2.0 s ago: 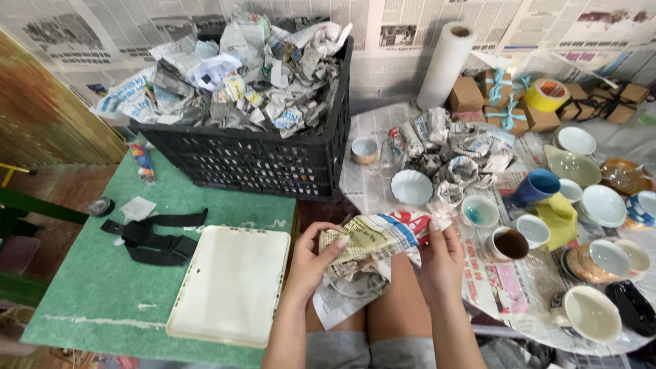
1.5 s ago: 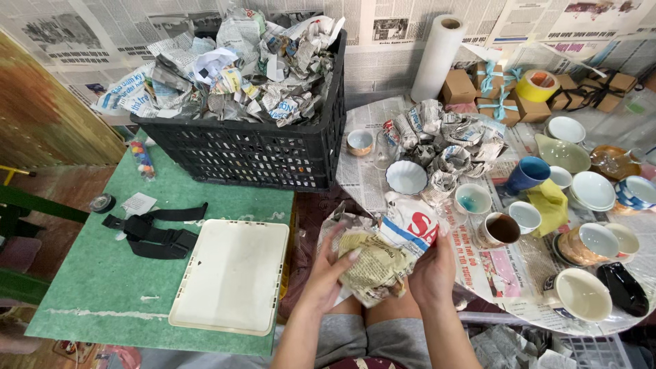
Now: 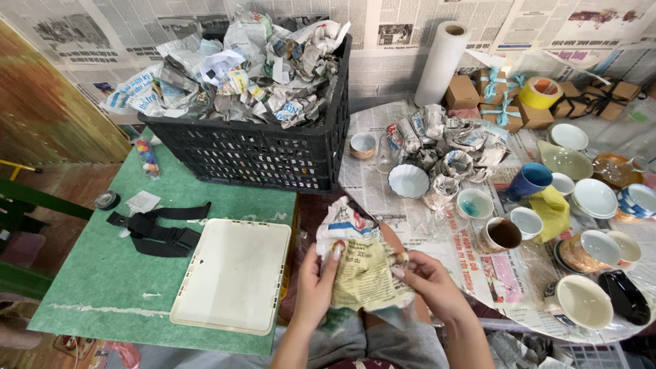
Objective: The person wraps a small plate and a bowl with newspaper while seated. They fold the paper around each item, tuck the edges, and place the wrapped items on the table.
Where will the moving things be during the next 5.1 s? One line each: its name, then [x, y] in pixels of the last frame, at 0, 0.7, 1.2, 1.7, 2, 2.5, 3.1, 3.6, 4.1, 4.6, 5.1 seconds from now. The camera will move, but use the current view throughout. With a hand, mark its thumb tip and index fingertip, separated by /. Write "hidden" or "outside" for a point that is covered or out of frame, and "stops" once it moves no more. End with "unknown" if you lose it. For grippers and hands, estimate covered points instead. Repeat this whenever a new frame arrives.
newspaper sheet with red letters and yellow patch: [360, 261] [356, 285] [383, 298] [411, 272] [389, 261] [358, 259] [375, 267] [368, 261] [357, 257] [358, 261] [356, 263]
small plate in grey newspaper: [343, 233] [343, 233] [339, 246] [349, 253] [340, 255] [339, 259] [337, 262] [342, 269] [335, 277] [334, 263] [343, 239]
left hand: [338, 254]/[340, 244] [328, 290]/[305, 273] [325, 273]/[313, 266] [339, 253]/[323, 222] [338, 257]/[337, 236] [337, 252]/[341, 230] [344, 237]/[341, 228] [336, 247]/[344, 233] [349, 243]/[339, 233] [342, 246]/[328, 227] [340, 235]/[328, 214]
right hand: [398, 271]/[391, 260] [388, 288]/[388, 273] [414, 289]/[410, 283] [440, 257]/[424, 253] [416, 247]/[401, 244] [388, 248]/[379, 243] [398, 257]/[395, 249] [378, 265]/[378, 253] [373, 266]/[380, 243] [388, 274]/[390, 270] [382, 268]/[393, 243]

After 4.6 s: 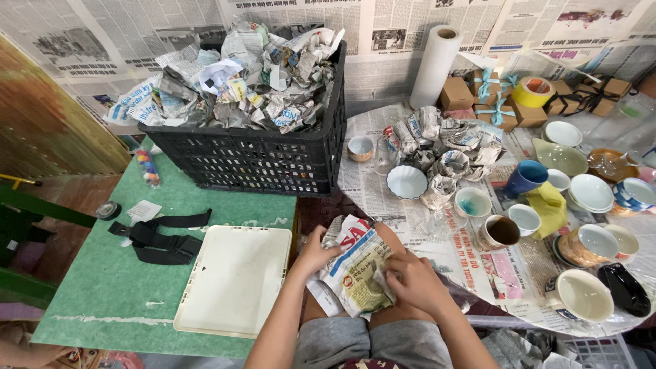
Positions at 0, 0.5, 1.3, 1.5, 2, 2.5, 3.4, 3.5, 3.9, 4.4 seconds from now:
newspaper sheet with red letters and yellow patch: [358, 264] [356, 267] [372, 253] [371, 251] [372, 260] [384, 253] [385, 254] [383, 254] [381, 254] [376, 251]
small plate in grey newspaper: [334, 266] [344, 241] [374, 265] [375, 263] [372, 268] [382, 260] [383, 257] [382, 257] [380, 257] [375, 255]
left hand: [342, 250]/[327, 232] [339, 240]/[327, 219] [355, 250]/[360, 238] [355, 251]/[361, 239] [358, 251]/[368, 244] [377, 254]/[372, 243] [376, 265]/[382, 235] [373, 264]/[381, 236] [381, 265]/[375, 237] [380, 266]/[384, 243]
right hand: [388, 276]/[390, 272] [381, 271]/[391, 245] [368, 248]/[372, 234] [365, 256]/[370, 235] [382, 298]/[374, 276] [396, 268]/[400, 257] [393, 269]/[390, 240] [398, 272]/[389, 241] [394, 269]/[386, 240] [379, 271]/[386, 243]

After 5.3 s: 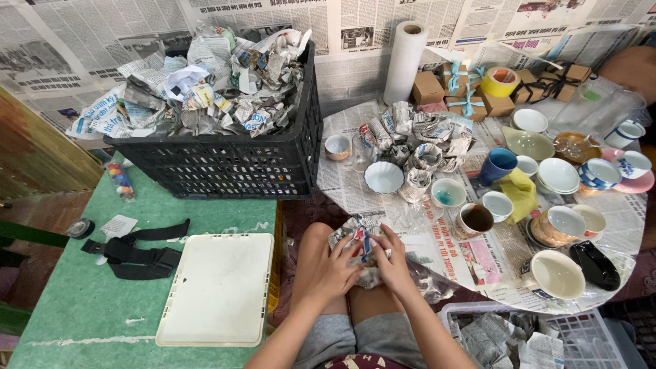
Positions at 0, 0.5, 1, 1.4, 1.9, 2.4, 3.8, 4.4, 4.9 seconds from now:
left hand: [364, 278]/[366, 267] [363, 270]/[372, 254] [367, 268]/[366, 244] [366, 266]/[355, 238] [363, 263]/[354, 232] [363, 261]/[358, 232] [369, 261]/[363, 229] stops
right hand: [375, 246]/[372, 236] [379, 257]/[379, 237] [381, 257]/[379, 229] [377, 264]/[376, 248] [368, 270]/[371, 242] [368, 265]/[370, 241] [372, 265]/[372, 236] [381, 252]/[385, 231] [379, 256]/[375, 235]

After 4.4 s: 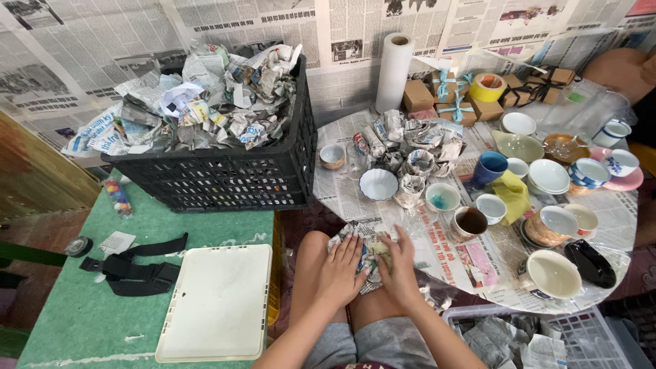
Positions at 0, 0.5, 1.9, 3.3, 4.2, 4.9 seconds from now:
left hand: [368, 268]/[358, 239] [367, 271]/[361, 240] [366, 269]/[360, 238] [350, 236]/[344, 223] [366, 279]/[362, 250] [365, 264]/[358, 237]
right hand: [378, 258]/[381, 237] [377, 262]/[372, 241] [368, 263]/[367, 239] [363, 266]/[365, 244] [371, 258]/[366, 244] [373, 255]/[368, 242]

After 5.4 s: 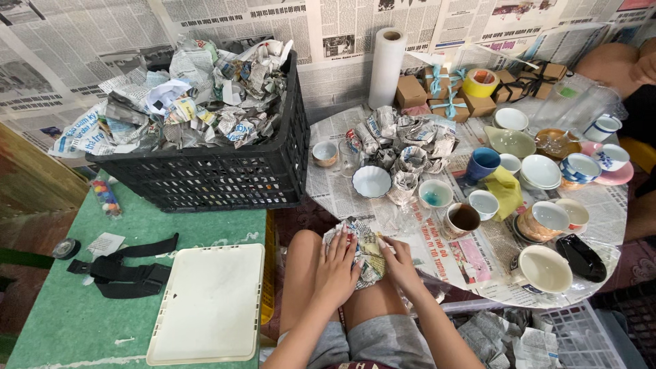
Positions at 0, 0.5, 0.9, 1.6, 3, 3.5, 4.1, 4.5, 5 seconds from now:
newspaper sheet with red letters and yellow patch: [361, 252] [359, 251] [363, 255] [389, 253] [388, 210] [423, 180] [471, 103] [489, 101] [468, 112]
small plate in grey newspaper: [358, 254] [357, 253] [361, 257] [387, 256] [386, 213] [421, 184] [470, 108] [492, 107] [469, 114]
left hand: [360, 262]/[352, 236] [360, 262]/[353, 237] [364, 263]/[356, 235] [398, 291]/[382, 232] [383, 228]/[390, 201] [421, 191]/[424, 174] [462, 117]/[467, 100] [468, 107]/[475, 92] [446, 135]/[451, 125]
right hand: [383, 246]/[383, 235] [372, 242]/[364, 241] [380, 243]/[375, 237] [411, 242]/[401, 239] [406, 204]/[396, 198] [443, 180]/[434, 177] [493, 106]/[486, 103] [510, 99]/[504, 99] [476, 116]/[475, 103]

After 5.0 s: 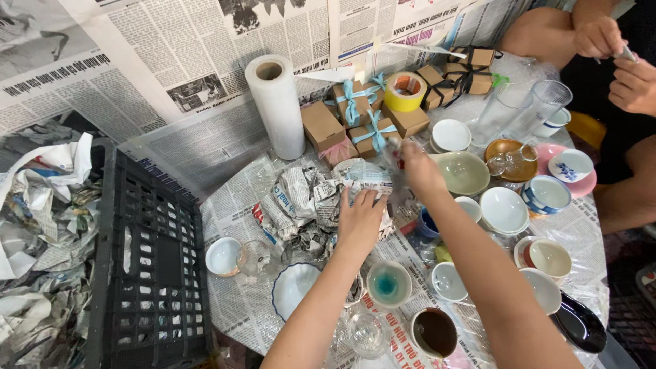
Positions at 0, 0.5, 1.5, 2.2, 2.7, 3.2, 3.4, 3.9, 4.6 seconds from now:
newspaper sheet with red letters and yellow patch: [402, 164] [403, 188] [359, 238] stops
small plate in grey newspaper: [404, 167] [403, 191] [359, 241] stops
left hand: [380, 212]/[384, 193] [373, 212]/[376, 194] [328, 269]/[328, 245] outside outside outside outside outside outside
right hand: [412, 160]/[407, 143] [387, 192]/[388, 165] [375, 206]/[375, 172] outside [24, 361]/[51, 320] outside outside outside [16, 313]/[3, 290]

